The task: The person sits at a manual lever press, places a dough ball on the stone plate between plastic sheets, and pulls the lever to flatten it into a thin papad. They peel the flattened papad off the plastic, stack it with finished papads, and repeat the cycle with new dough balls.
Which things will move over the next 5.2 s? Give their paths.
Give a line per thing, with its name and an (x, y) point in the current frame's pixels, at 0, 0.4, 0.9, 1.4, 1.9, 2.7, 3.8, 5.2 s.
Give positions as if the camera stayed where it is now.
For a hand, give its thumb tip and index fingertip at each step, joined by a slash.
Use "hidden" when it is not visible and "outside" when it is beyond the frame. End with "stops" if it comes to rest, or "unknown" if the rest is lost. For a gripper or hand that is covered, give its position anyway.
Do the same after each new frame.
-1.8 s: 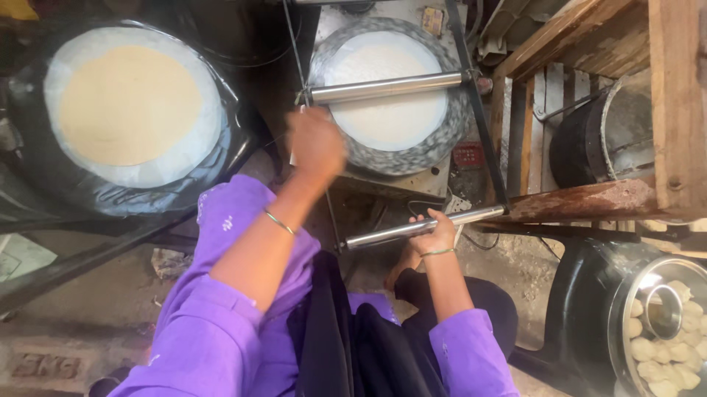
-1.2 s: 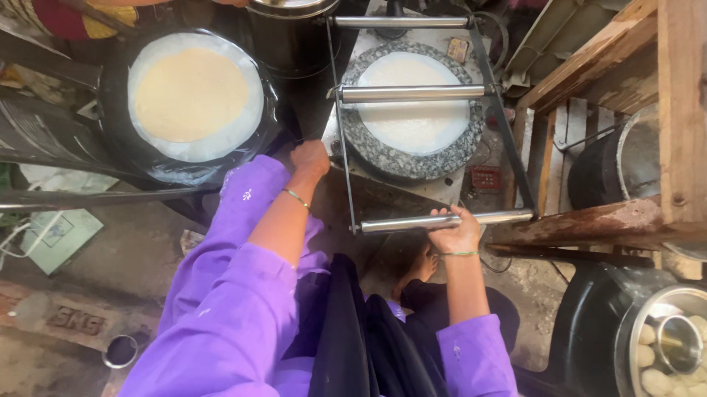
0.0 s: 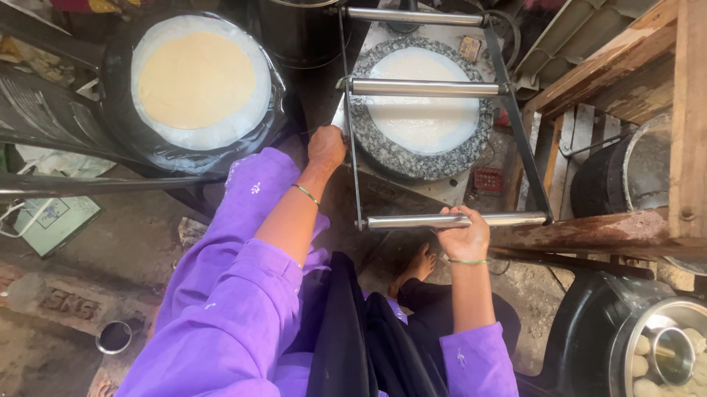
round translucent plastic sheet: (422, 100) (422, 100) (422, 100) (412, 91) (413, 91) (423, 131) (569, 183) (457, 137)
round translucent plastic sheet: (422, 103) (422, 103) (422, 103) (412, 94) (413, 94) (422, 136) (278, 23) (215, 74)
thin flattened papad: (422, 105) (422, 105) (422, 105) (413, 95) (415, 94) (430, 133) (289, 24) (208, 68)
left hand: (347, 144)/(343, 139) (342, 144)/(335, 137) (405, 134)/(407, 129) (400, 129)/(406, 132) (402, 128)/(409, 131) (445, 166)/(446, 149) (243, 36)/(248, 31) (383, 116)/(375, 130)
right hand: (464, 208)/(460, 209) (468, 211)/(460, 213) (471, 162)/(480, 163) (472, 101)/(477, 130) (474, 106)/(469, 107) (480, 170)/(475, 168) (636, 197)/(638, 183) (495, 196)/(499, 185)

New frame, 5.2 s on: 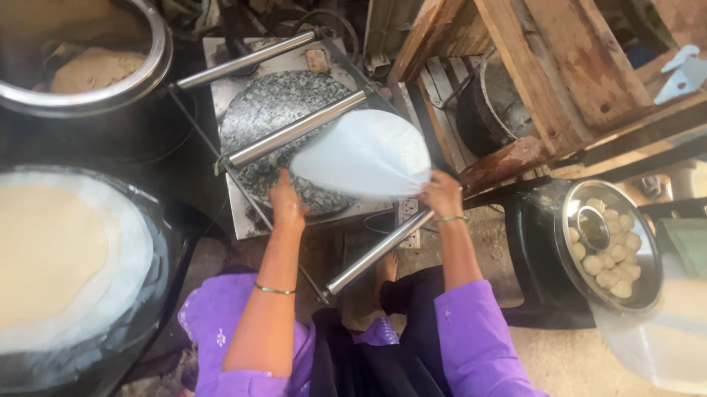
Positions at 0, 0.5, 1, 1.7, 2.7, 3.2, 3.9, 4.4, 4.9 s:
round translucent plastic sheet: (362, 156) (301, 136) (299, 141) (304, 148) stops
round translucent plastic sheet: hidden hidden hidden (697, 342) (703, 340) outside (506, 203) (315, 122) (262, 111)
left hand: (282, 167)/(281, 180) (267, 172)/(269, 182) (260, 172)/(262, 176) (325, 238)/(306, 227) (288, 179)/(273, 167) (304, 194)/(291, 180) (434, 243)/(446, 215) (276, 172)/(282, 168) (250, 172)/(252, 166)
right hand: (420, 184)/(417, 173) (353, 147)/(347, 138) (355, 168)/(365, 166) (647, 371)/(660, 379) (696, 361)/outside (672, 349)/(681, 333) (573, 240)/(554, 230) (573, 212)/(574, 225) (614, 216)/(607, 222)

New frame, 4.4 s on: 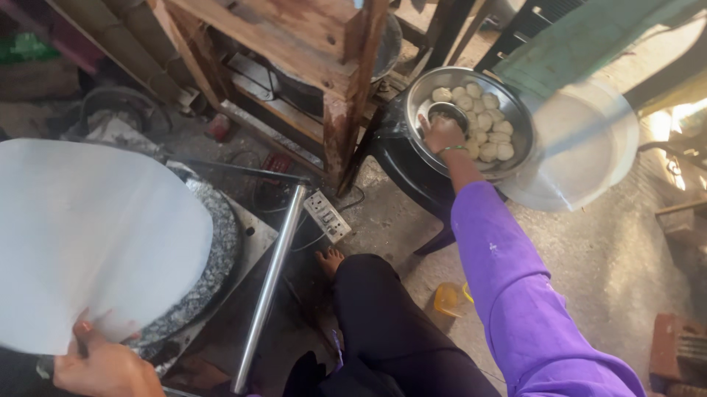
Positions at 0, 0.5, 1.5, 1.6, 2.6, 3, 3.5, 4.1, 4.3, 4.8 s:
round translucent plastic sheet: (94, 243) (48, 264) outside outside (194, 237) (213, 252) (115, 260) (96, 269) (90, 277) (64, 296)
pale dough ball: (445, 152) (445, 152) (445, 152) (445, 152) (445, 152) (445, 152) (445, 152) (445, 152) (459, 148) (278, 199)
left hand: (90, 324)/(97, 312) (92, 326)/(91, 317) (51, 344)/(54, 334) (42, 345)/(46, 333) (140, 284)/(144, 268) (145, 297)/(150, 288) (76, 312)/(71, 300) (54, 319)/(48, 302) (53, 329)/(42, 311) (37, 338)/(29, 329)
right hand: (416, 115)/(429, 123) (449, 93)/(452, 100) (107, 301)/(100, 272) (124, 292)/(108, 245) (195, 268)/(174, 224) (182, 271)/(186, 212) (298, 165)/(296, 161) (428, 149)/(441, 141) (446, 137)/(453, 134) (279, 200)/(280, 199)

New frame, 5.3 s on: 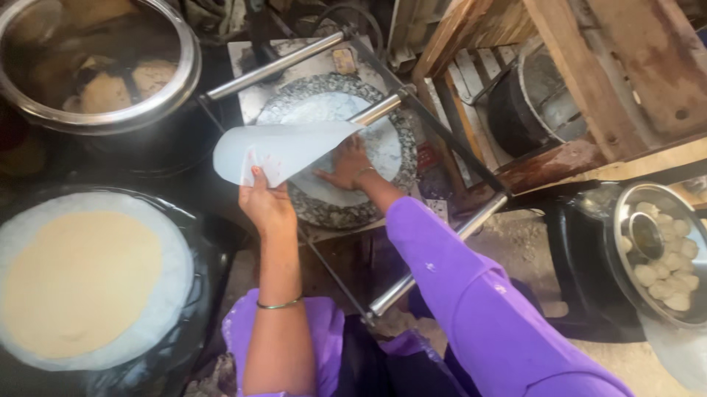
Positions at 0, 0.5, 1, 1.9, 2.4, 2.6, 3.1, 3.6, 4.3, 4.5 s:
round translucent plastic sheet: (282, 151) (280, 150) (284, 144) (408, 162) (392, 165) (373, 158) (368, 169) (357, 147) (340, 145) (339, 149)
left hand: (255, 166)/(250, 151) (260, 164)/(256, 149) (264, 161)/(260, 146) (290, 159)/(339, 145) (290, 156)/(312, 150) (294, 150)/(300, 146) (308, 153)/(318, 158) (307, 153)/(319, 157) (316, 156)/(329, 163) (319, 159)/(326, 161)
right hand: (308, 173)/(330, 134) (328, 154)/(336, 135) (306, 168)/(318, 126) (477, 184)/(471, 163) (441, 189)/(437, 177) (403, 175)/(399, 160) (405, 184)/(401, 173) (386, 175)/(384, 166) (319, 172)/(336, 132) (312, 167)/(333, 129)

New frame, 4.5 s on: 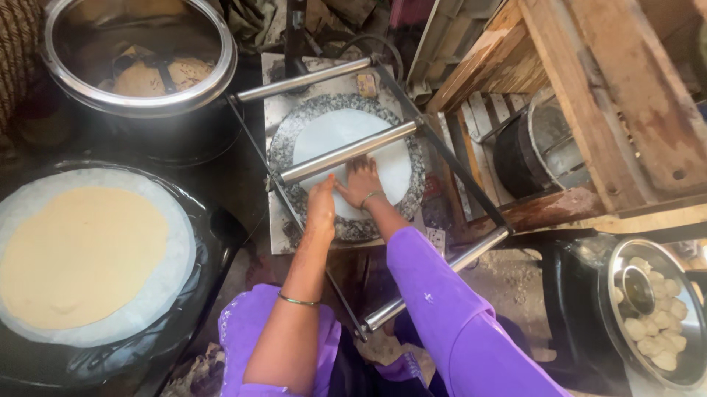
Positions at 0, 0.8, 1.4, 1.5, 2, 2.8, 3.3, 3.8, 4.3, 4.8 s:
left hand: (331, 172)/(337, 175) (410, 236)/(403, 244) (430, 299)/(407, 295) (432, 298)/(407, 295) (418, 304)/(397, 296) (410, 304)/(390, 290) (411, 303)/(392, 289) (412, 298)/(391, 290) stops
right hand: (323, 179)/(348, 146) (482, 219)/(478, 213) (574, 218)/(623, 240) (574, 218)/(622, 240) (560, 225)/(582, 232) (518, 242)/(533, 241) (516, 245)/(535, 243) (531, 244)/(552, 244) (530, 228)/(549, 229) (529, 232)/(550, 232)

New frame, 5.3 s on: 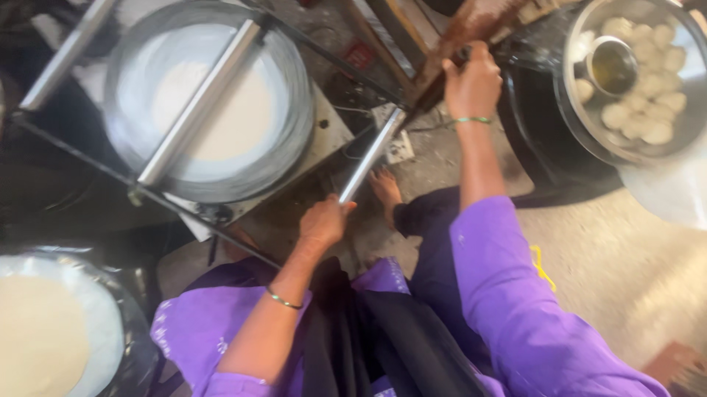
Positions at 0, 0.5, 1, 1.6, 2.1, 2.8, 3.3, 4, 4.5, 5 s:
press lever frame with steel roller and handle: (200, 104) (200, 103) (200, 103) (205, 95) (207, 90) (198, 94) (194, 91) (174, 97) (171, 96) (179, 94)
left hand: (354, 203)/(337, 207) (352, 204)/(333, 208) (354, 204)/(336, 208) (364, 196)/(347, 200) (366, 191)/(350, 194) (191, 188)/(189, 192) (234, 227)/(224, 225) (193, 201)/(193, 202) (209, 201)/(194, 206) (207, 204)/(194, 206)
right hand: (446, 63)/(468, 50) (448, 64)/(472, 52) (458, 64)/(488, 53) (508, 32)/(543, 24) (505, 18)/(569, 3) (376, 160)/(361, 128) (355, 183)/(345, 180) (350, 178)/(341, 177) stops

